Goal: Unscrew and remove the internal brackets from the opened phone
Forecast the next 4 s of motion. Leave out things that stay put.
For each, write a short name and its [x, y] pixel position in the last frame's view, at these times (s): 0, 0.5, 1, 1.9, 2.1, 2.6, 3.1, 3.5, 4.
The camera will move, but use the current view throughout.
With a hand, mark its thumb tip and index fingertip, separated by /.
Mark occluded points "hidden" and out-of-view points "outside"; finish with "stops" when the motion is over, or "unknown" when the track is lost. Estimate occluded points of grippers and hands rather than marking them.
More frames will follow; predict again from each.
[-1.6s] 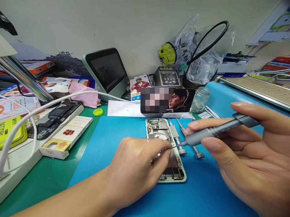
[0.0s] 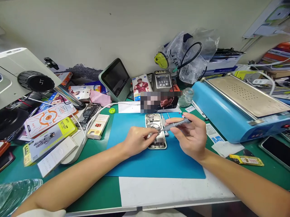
grey precision screwdriver: [176, 124] [175, 126] [172, 125] [171, 124] stops
right hand: [173, 130]/[175, 116] [171, 130]/[173, 117] [169, 129]/[175, 115] [168, 128]/[174, 112] stops

